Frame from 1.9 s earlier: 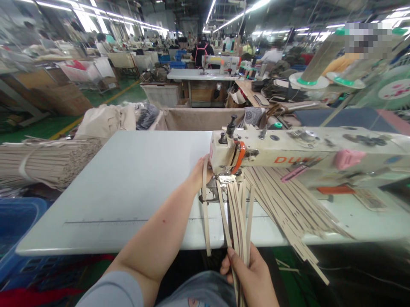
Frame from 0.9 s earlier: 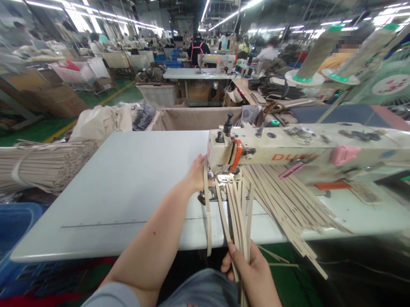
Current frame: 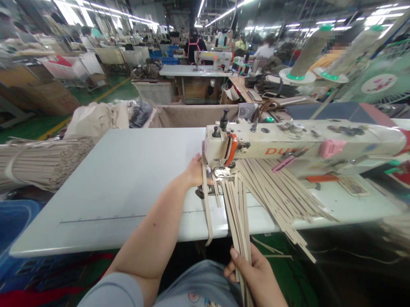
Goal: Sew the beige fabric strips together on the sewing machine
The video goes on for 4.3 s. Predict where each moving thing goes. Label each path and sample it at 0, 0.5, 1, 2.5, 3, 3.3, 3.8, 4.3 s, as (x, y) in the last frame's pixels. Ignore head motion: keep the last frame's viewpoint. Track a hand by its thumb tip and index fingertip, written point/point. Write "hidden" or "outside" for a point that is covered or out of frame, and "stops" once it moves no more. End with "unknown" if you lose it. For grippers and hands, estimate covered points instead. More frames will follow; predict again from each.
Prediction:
bunch of beige fabric strips: (240, 232) (240, 231) (242, 228) (234, 225) (233, 224) (233, 224) (238, 227) (240, 230)
right hand: (231, 245)/(230, 252) (235, 240)/(231, 243) (237, 240)/(234, 241) (228, 234)/(225, 239) (228, 231)/(224, 238) (228, 231)/(226, 236) (230, 234)/(226, 236) (234, 247)/(226, 245)

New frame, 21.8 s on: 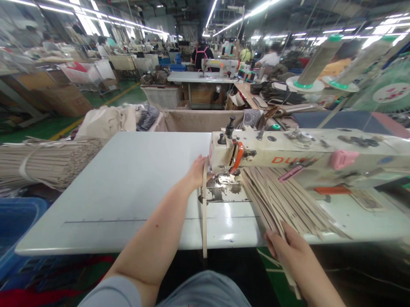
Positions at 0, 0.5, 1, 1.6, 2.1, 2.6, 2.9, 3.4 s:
bunch of beige fabric strips: (270, 220) (252, 234) (246, 238) (244, 231) (244, 230) (255, 229) (272, 226) (271, 221)
single beige fabric strip: hidden hidden (227, 228) (225, 220) (225, 220) (222, 221) (220, 210) hidden
right hand: (266, 226)/(266, 231) (244, 245)/(240, 245) (231, 260)/(235, 262) (227, 244)/(230, 249) (226, 242)/(230, 248) (248, 247)/(251, 256) (286, 255)/(283, 242) (294, 252)/(291, 245)

